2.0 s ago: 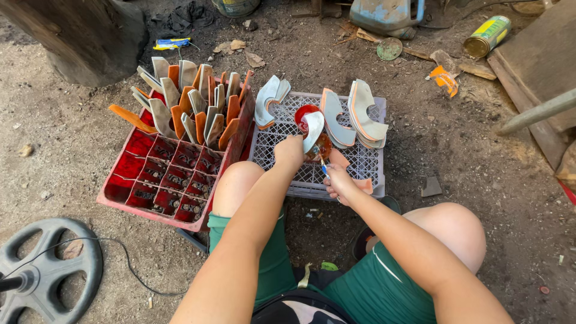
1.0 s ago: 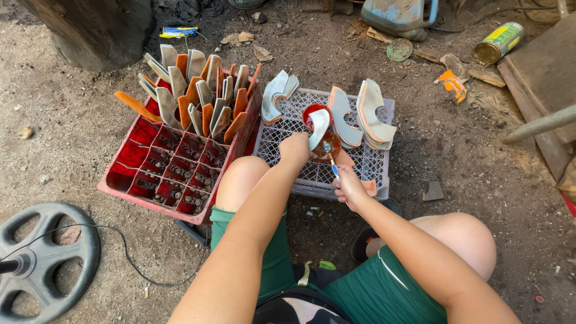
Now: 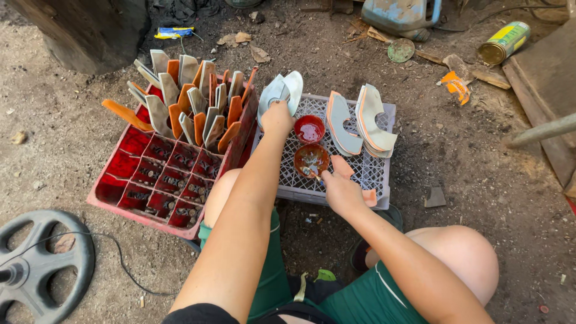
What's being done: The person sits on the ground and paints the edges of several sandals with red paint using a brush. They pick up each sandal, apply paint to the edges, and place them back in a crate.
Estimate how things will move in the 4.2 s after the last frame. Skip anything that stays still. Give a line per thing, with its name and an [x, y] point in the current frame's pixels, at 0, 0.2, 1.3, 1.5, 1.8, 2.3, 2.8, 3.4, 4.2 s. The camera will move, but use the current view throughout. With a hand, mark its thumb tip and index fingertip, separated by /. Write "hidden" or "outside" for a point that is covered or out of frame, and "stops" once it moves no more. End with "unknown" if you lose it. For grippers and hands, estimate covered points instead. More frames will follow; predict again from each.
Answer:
white curved sandal pieces: [293, 91] [306, 88] [317, 99] [317, 98] [317, 97] [317, 96] [317, 95] [305, 95] [307, 97]
blue and white handled brush: [318, 176] [318, 173] [326, 170] [328, 168] [330, 168] [330, 168] [331, 169] [342, 161] hidden
left hand: [294, 120]/[284, 108] [296, 117]/[291, 103] [303, 120]/[303, 110] [302, 118]/[304, 110] [303, 118]/[303, 110] [301, 114]/[303, 109] [302, 113]/[302, 108] [295, 116]/[294, 113] [297, 115]/[297, 113]
right hand: [329, 183]/[325, 177] [331, 183]/[326, 175] [340, 186]/[337, 181] [342, 186]/[338, 179] [344, 183]/[339, 178] [345, 184]/[342, 181] [347, 183]/[343, 181] [356, 166]/[356, 161] [326, 138]/[323, 127]

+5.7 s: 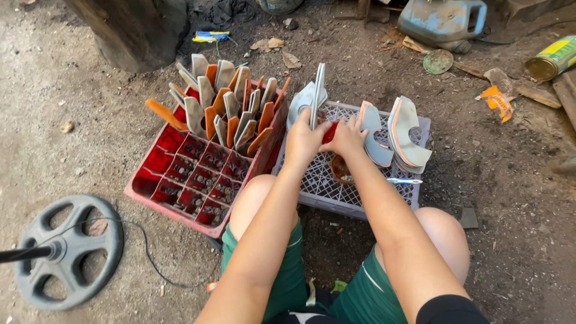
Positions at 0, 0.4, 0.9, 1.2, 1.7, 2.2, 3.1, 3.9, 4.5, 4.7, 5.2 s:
white curved sandal pieces: [318, 95] [314, 148] [295, 143] [305, 140] [301, 138] [298, 140] [303, 138] [294, 143] [307, 164] [315, 167] [319, 167]
blue and white handled brush: [401, 181] [401, 181] [401, 181] [401, 181] [401, 181] [401, 181] [401, 181] [401, 181] [401, 181] [401, 181] [355, 188]
small red cup: [329, 133] [329, 133] [329, 133] [329, 133] [329, 133] [329, 133] [329, 133] [340, 135] [344, 139] stops
left hand: [329, 122]/[318, 116] [332, 169]/[322, 167] [317, 151]/[309, 151] [328, 152]/[317, 151] [324, 147]/[312, 148] [322, 150]/[308, 150] [320, 154]/[308, 149] [318, 153]/[305, 154] [331, 179]/[318, 177] [337, 185]/[324, 181] [341, 184]/[328, 179]
right hand: [320, 153]/[344, 120] [320, 155]/[351, 118] [319, 151]/[349, 131] [318, 146]/[344, 137] [317, 143]/[342, 137] [340, 111]/[349, 127] [350, 109]/[351, 132] [347, 111]/[369, 104] [350, 137]/[356, 133] [368, 180]/[378, 174] [362, 194]/[376, 188]

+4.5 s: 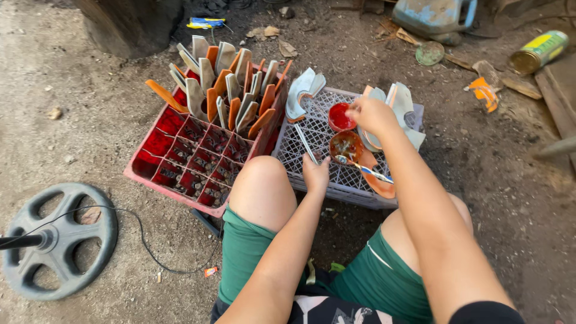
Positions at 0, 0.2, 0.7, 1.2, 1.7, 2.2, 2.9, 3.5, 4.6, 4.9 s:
white curved sandal pieces: [305, 143] [313, 147] [317, 146] [315, 144] [314, 148] [314, 153] [312, 155] stops
blue and white handled brush: [364, 169] [364, 169] [353, 165] [349, 164] [352, 166] [345, 169] [343, 173] [344, 177] [348, 191] [356, 201]
left hand: [329, 158]/[316, 156] [334, 164]/[322, 160] [339, 163]/[325, 158] [336, 158]/[323, 152] [336, 163]/[324, 160] [341, 170]/[324, 165] [340, 169]/[318, 163] stops
right hand: [349, 115]/[353, 112] [364, 157]/[374, 152] [359, 170]/[372, 165] [356, 171]/[360, 172] [356, 174]/[351, 176] [345, 173]/[342, 177] [344, 176]/[341, 180] [344, 182]/[344, 186] [355, 200]/[361, 200] [368, 208]/[375, 206]

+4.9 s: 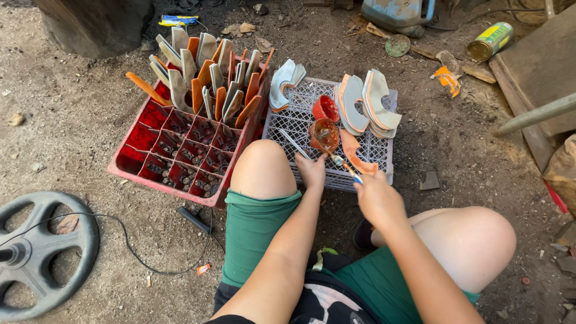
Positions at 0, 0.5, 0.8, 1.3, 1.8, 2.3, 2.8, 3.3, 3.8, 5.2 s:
white curved sandal pieces: [294, 144] [294, 147] [292, 149] [295, 157] [295, 145] [308, 99] [313, 103] [305, 98] [313, 103] [308, 104]
blue and white handled brush: [348, 170] [397, 133] [339, 137] [336, 137] [341, 142] [334, 138] [326, 133] [334, 126] [325, 128] [321, 146]
left hand: [326, 155]/[304, 152] [322, 158]/[300, 153] [319, 159]/[300, 156] [320, 169]/[300, 164] [325, 164]/[304, 155] [309, 135]/[299, 115] [303, 135]/[302, 116] [297, 133]/[294, 111] [296, 133]/[296, 121] [294, 135]/[294, 122]
right hand: [357, 184]/[362, 182] [404, 149]/[411, 142] [341, 145]/[336, 145] [335, 149]/[331, 149] [342, 148]/[344, 147] [344, 148]/[344, 145] [338, 147]/[337, 146] [345, 135]/[349, 134] [342, 139]/[341, 128] [331, 142]/[342, 142]

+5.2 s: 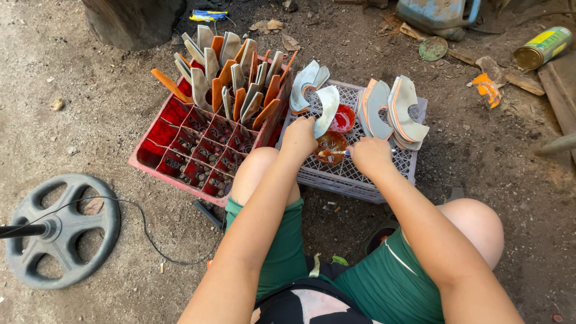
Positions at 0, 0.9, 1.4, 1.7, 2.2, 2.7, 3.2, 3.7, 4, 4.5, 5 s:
white curved sandal pieces: [328, 109] [330, 107] [334, 99] [342, 107] [347, 121] [350, 138] [349, 141] [351, 140] [349, 135] [351, 127] [346, 114]
blue and white handled brush: [338, 152] [385, 105] [356, 131] [365, 128] [382, 112] [382, 124] [378, 141] [386, 127] [386, 126] [391, 114] [386, 114]
left hand: [312, 140]/[312, 126] [308, 137]/[311, 124] [316, 132]/[318, 111] [313, 134]/[322, 114] [313, 140]/[327, 121] [313, 144]/[330, 134] [314, 147]/[332, 135] [311, 150]/[330, 137] [314, 151]/[330, 132] [315, 143]/[332, 124] [323, 145]/[330, 120]
right hand: [350, 149]/[361, 150] [394, 120]/[399, 126] [372, 140]/[379, 141] [372, 133]/[379, 130] [388, 122]/[397, 122] [391, 134]/[399, 131] [389, 146]/[394, 142] [392, 137]/[400, 133] [394, 137]/[397, 132] [398, 125]/[408, 125] [390, 125]/[404, 122]

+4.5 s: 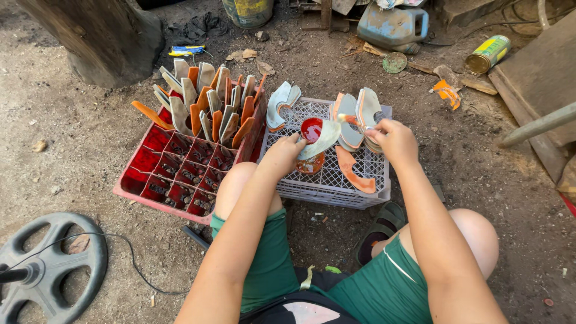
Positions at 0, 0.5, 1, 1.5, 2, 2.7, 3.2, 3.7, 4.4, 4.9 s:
white curved sandal pieces: [324, 140] [317, 128] [319, 125] [302, 132] [284, 119] [290, 121] [295, 123] [301, 126] [305, 125] [306, 127]
blue and white handled brush: [358, 124] [352, 125] [359, 112] [323, 116] [334, 132] [324, 151] [324, 141] [330, 123] [321, 123] [324, 117]
left hand: [292, 158]/[306, 139] [301, 159]/[304, 135] [310, 159]/[307, 135] [293, 139]/[308, 130] [283, 131]/[292, 118] [287, 131]/[297, 121] [292, 134]/[301, 128] [293, 133]/[308, 129] [298, 134]/[312, 131] [300, 138]/[312, 131]
right hand: [365, 134]/[375, 133] [357, 134]/[369, 130] [366, 121]/[375, 122] [331, 126]/[335, 127] [344, 138]/[353, 137] [335, 151]/[341, 146] [331, 146]/[339, 139] [339, 133]/[342, 134] [334, 133]/[341, 134] [329, 133]/[333, 137]

